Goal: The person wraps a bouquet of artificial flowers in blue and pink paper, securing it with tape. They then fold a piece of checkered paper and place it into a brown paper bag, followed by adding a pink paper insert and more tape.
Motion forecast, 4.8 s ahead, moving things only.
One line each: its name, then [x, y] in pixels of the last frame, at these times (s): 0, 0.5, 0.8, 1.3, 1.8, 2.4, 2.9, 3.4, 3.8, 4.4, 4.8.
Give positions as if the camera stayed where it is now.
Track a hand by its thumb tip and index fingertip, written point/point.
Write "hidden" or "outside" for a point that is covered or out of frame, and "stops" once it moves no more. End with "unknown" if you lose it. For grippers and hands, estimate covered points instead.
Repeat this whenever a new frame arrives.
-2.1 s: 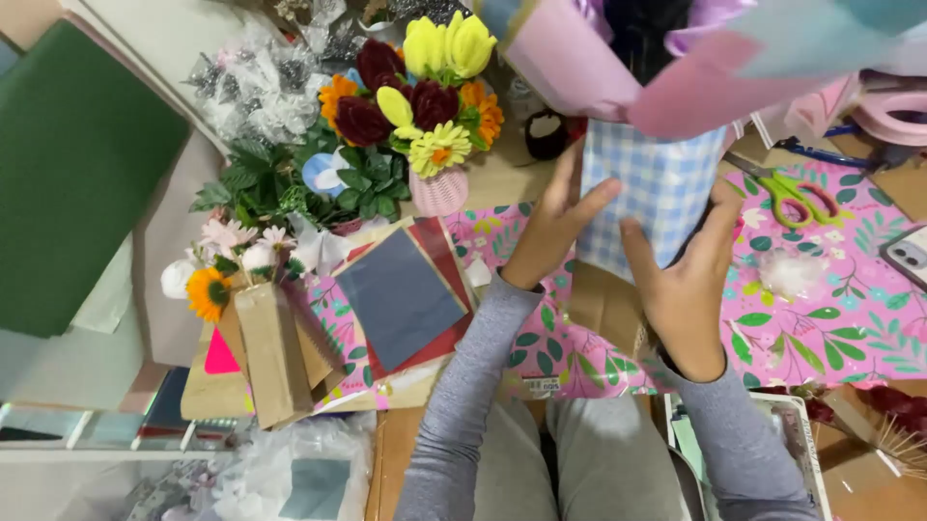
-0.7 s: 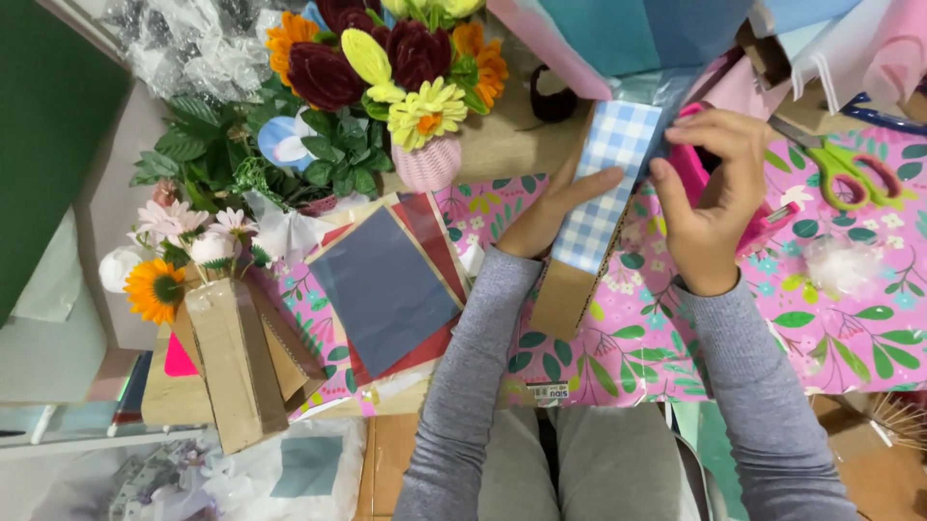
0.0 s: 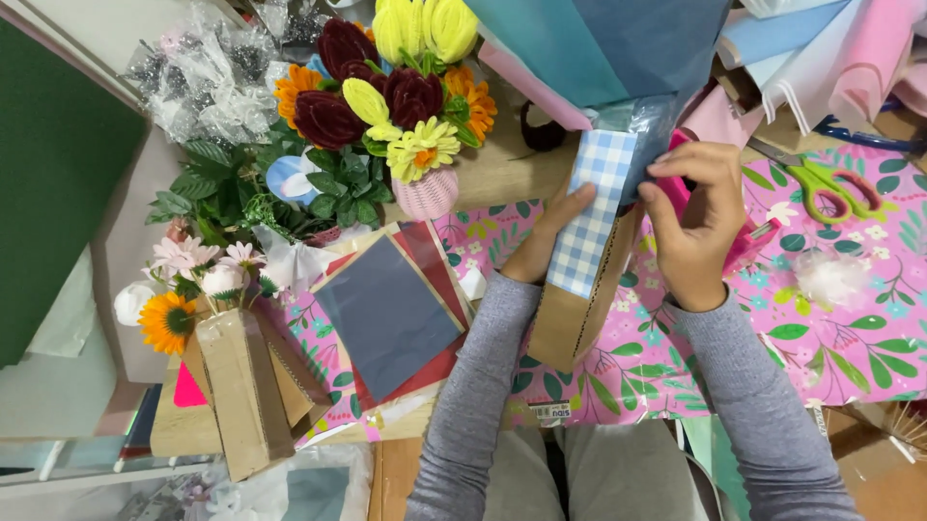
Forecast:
bouquet wrapped in blue and pink paper on a cardboard base: [623, 116] [575, 140] [580, 147] [591, 134] [609, 139] [623, 144] [623, 150] [629, 146] stops
blue checkered paper with white back: [591, 211] [625, 223] [645, 230] [656, 141] [672, 168] [564, 175] [567, 175] [564, 174] [564, 166] [555, 177] [561, 170]
left hand: [594, 195]/[594, 151] [522, 176]/[548, 179] [514, 190]/[547, 180] [591, 201]/[545, 119] [594, 194]/[570, 118] [612, 205]/[583, 121] [614, 211]/[579, 126] [613, 215]/[578, 121] [611, 214]/[582, 122] [611, 214]/[579, 123] [609, 214]/[573, 121]
right hand: [643, 177]/[655, 166] [687, 194]/[696, 158] [615, 249]/[661, 157] [660, 177]/[681, 155] [677, 163]/[682, 160] [675, 160]/[672, 152] [678, 163]/[673, 164] [667, 172]/[670, 167] [663, 180]/[667, 170] [658, 189]/[671, 178] [667, 174]/[660, 165]

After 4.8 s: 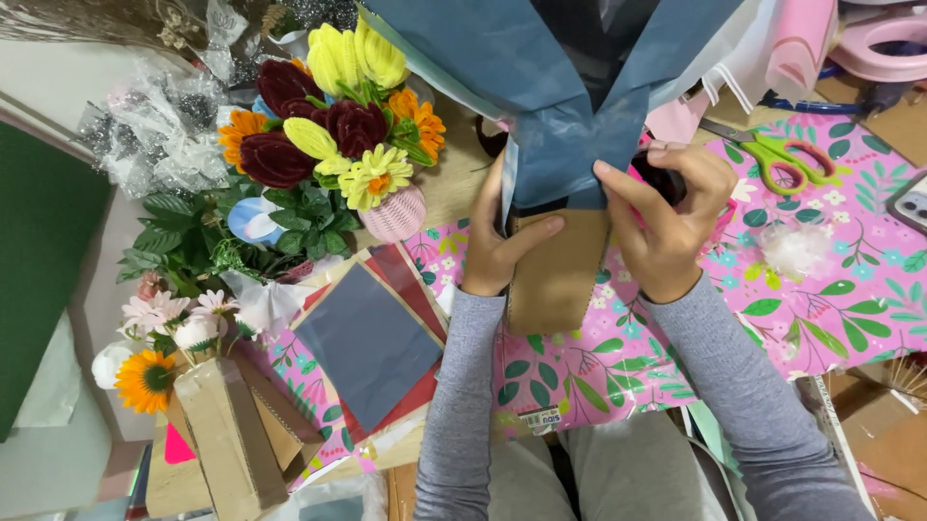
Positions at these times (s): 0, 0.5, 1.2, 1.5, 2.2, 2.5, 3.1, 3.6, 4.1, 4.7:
bouquet wrapped in blue and pink paper on a cardboard base: [572, 149] [565, 150] [562, 158] [567, 168] [577, 167] [568, 164] [558, 167] [515, 164] [559, 162] [522, 166]
blue checkered paper with white back: [510, 181] [515, 181] [511, 189] [517, 187] [521, 187] [551, 204] [612, 239] [602, 201] [635, 207] [642, 215]
left hand: [564, 218]/[515, 132] [564, 216]/[518, 134] [557, 225]/[516, 142] [560, 227]/[553, 154] [559, 228]/[560, 159] [553, 221]/[550, 154] [556, 224]/[542, 153] [500, 207]/[498, 180] [527, 206]/[523, 176] [508, 205]/[506, 187]
right hand: [612, 172]/[603, 164] [607, 168]/[609, 177] [644, 182]/[609, 185] [654, 183]/[635, 200] [658, 190]/[645, 210] [645, 192]/[623, 204] [635, 187]/[626, 203] [680, 169]/[678, 173] [615, 165]/[657, 138] [666, 158]/[696, 118]

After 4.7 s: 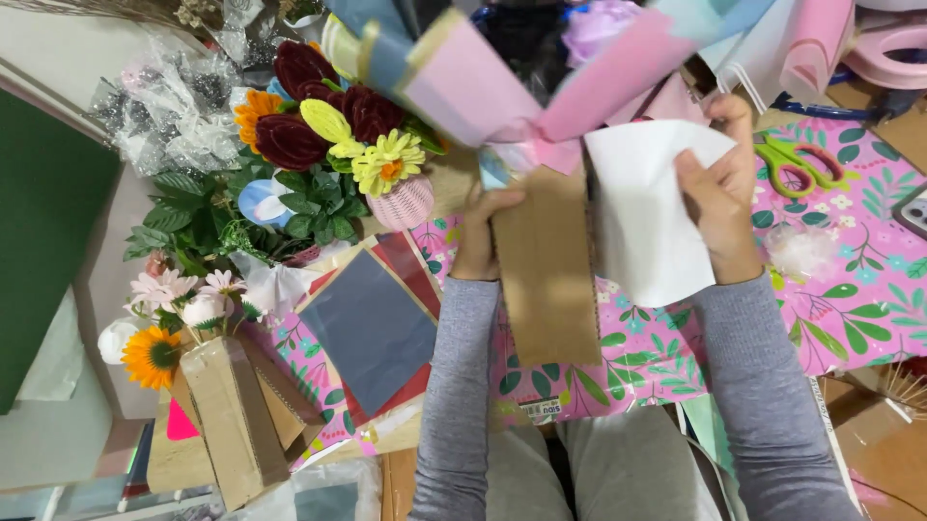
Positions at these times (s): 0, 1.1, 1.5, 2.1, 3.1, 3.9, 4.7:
bouquet wrapped in blue and pink paper on a cardboard base: [539, 152] [454, 170] [515, 165] [543, 183] [534, 153] stops
blue checkered paper with white back: [652, 210] [709, 140] [715, 132] [747, 142] [563, 183] [619, 164] [583, 175]
left hand: [518, 194]/[516, 178] [411, 114]/[425, 85] [512, 189]/[512, 181] [533, 174]/[516, 192] [462, 163]/[461, 156] [589, 196]/[579, 186] [562, 184]/[560, 183]
right hand: [679, 153]/[711, 115] [733, 95]/[754, 85] [810, 89]/[817, 92] [815, 207]/[819, 204] [667, 120]/[680, 129] [585, 191]/[588, 191] [589, 180]/[593, 183]

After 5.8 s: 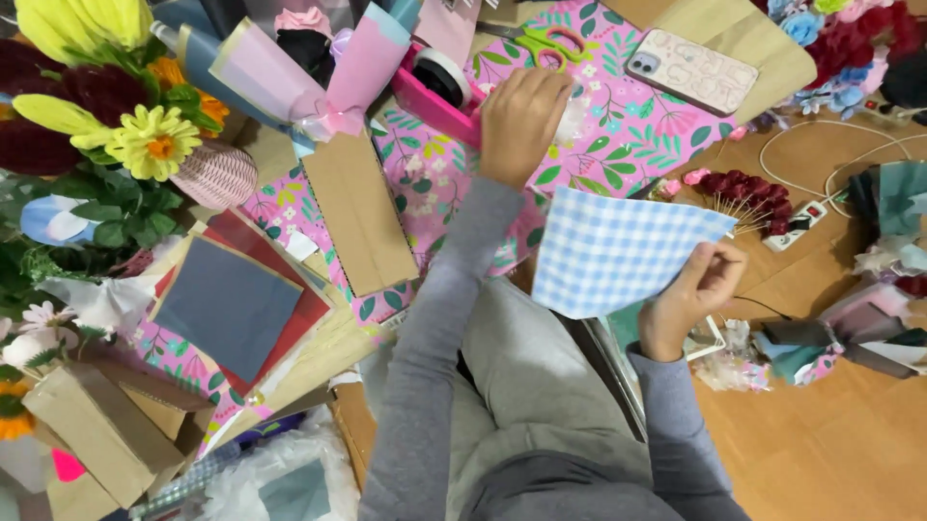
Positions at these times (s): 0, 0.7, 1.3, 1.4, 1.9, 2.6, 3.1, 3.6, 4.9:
blue checkered paper with white back: [616, 250] [677, 246] [657, 277] [635, 285] [489, 313] [395, 434] [358, 500] [382, 449] [266, 315]
left hand: [571, 90]/[568, 80] [557, 147]/[556, 140] [556, 256]/[569, 227] [550, 275]/[564, 250] [444, 322]/[439, 317] [395, 424]/[399, 400] [322, 465]/[347, 466] [333, 425]/[356, 428] [245, 278]/[199, 277]
right hand: [711, 247]/[703, 251] [780, 268]/[770, 271] [726, 273]/[719, 277] [699, 278]/[696, 279] [591, 283]/[596, 277] [394, 407]/[390, 403] [325, 446]/[329, 444] [395, 367]/[402, 361] [574, 105]/[580, 106]

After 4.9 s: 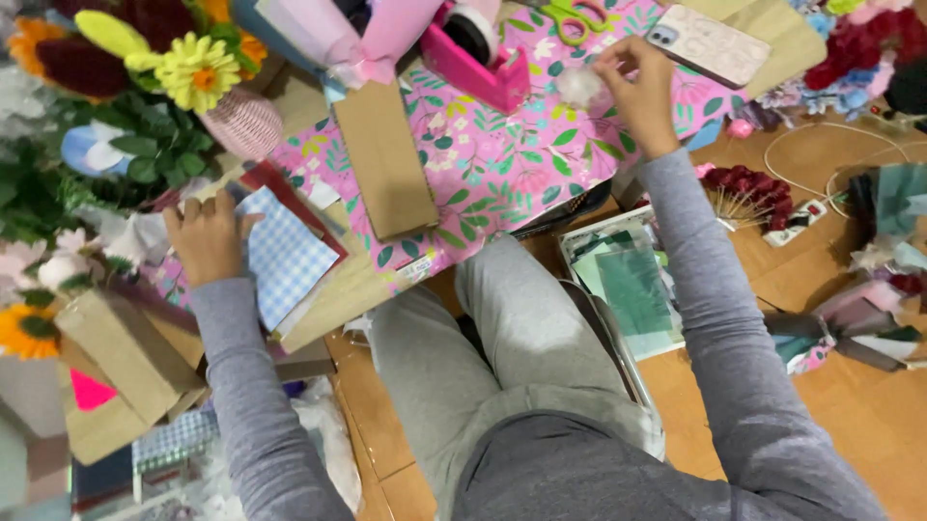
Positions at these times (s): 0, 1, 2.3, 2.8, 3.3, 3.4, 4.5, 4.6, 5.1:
bouquet wrapped in blue and pink paper on a cardboard base: [362, 75] [362, 75] [507, 110] [498, 170] [486, 182] [490, 182] [495, 230] [497, 229] [501, 222]
blue checkered paper with white back: [282, 258] [260, 242] stops
left hand: [264, 221]/[221, 213] [416, 138]/[376, 119] [557, 233]/[449, 168] [483, 202]/[446, 161] [498, 242]/[420, 212] [489, 253]/[430, 220] [451, 294]/[452, 299] [449, 293]/[454, 297] [485, 303]/[496, 314]
right hand: [593, 61]/[599, 61] [570, 79]/[576, 62] [531, 159]/[556, 100] [524, 181]/[517, 145] [483, 245]/[510, 174] [485, 243]/[519, 183] [477, 289]/[502, 209] [479, 287]/[501, 206] [506, 274]/[523, 210]

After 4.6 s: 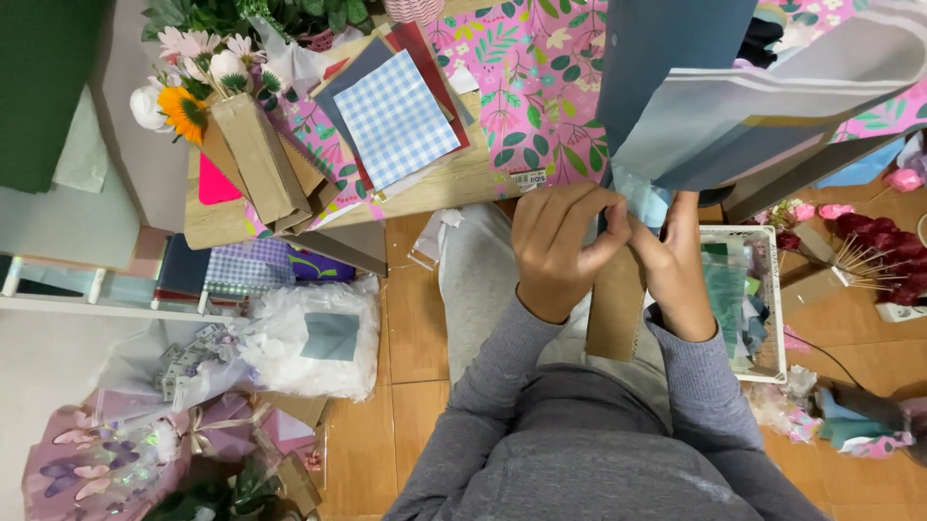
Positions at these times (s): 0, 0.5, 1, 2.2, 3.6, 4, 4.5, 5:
bouquet wrapped in blue and pink paper on a cardboard base: [659, 159] [659, 156] [637, 156] [545, 41] [531, 25] [541, 25] [542, 27] [549, 31]
left hand: [608, 192]/[615, 196] [647, 211]/[654, 225] [630, 216]/[629, 214] [533, 44]/[517, 48] [550, 72]/[547, 31] [552, 74]/[552, 35] stops
right hand: [622, 208]/[682, 132] [637, 215]/[678, 158] [624, 235]/[667, 160] [565, 78]/[595, 27] [555, 8]/[569, 10] outside outside outside/[665, 24]

